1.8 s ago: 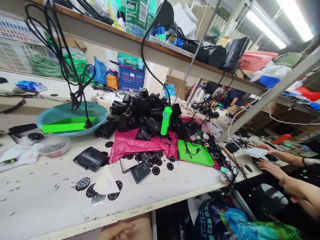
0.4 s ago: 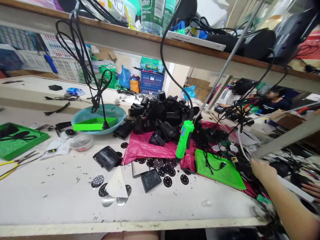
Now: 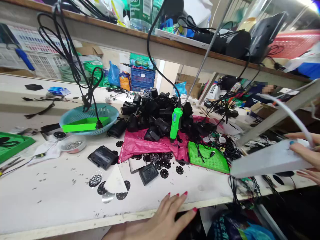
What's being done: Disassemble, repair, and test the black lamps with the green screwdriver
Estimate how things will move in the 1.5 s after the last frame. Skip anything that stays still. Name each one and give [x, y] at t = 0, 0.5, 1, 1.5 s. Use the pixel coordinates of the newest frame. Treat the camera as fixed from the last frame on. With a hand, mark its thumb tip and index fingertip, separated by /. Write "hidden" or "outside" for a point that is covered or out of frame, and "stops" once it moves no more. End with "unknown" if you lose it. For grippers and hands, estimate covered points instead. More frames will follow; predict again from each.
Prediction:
white power strip: [246, 180] [197, 206] [173, 195] [185, 211]
left hand: [180, 239]/[194, 212] [172, 204]/[177, 193] [154, 190]/[160, 184] [166, 199]/[174, 197]

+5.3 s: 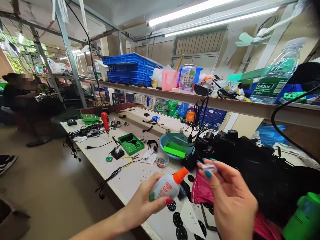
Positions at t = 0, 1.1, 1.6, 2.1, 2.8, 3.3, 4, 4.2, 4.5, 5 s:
white glue bottle with orange nozzle: [166, 187] [146, 67] hidden hidden hidden hidden hidden hidden hidden hidden
left hand: [172, 203]/[172, 189] [149, 75]/[146, 67] unknown

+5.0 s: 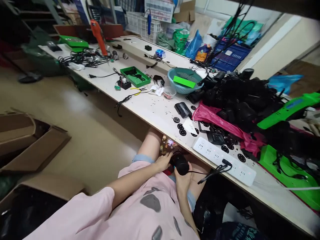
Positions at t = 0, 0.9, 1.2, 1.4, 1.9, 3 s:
left hand: [172, 166]/[174, 157] [174, 165]/[173, 161] [173, 164]/[172, 160] [173, 165]/[173, 162] [174, 164]/[173, 163] [175, 173]/[179, 158]

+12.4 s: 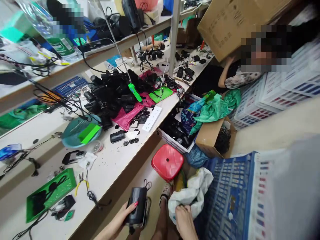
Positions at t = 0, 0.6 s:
black projector lamp with cord: [137, 206] [162, 219]
white woven sack: [191, 195] outside
left hand: [137, 201]/[142, 202] [160, 210]/[164, 216]
right hand: [176, 215]/[175, 212] outside

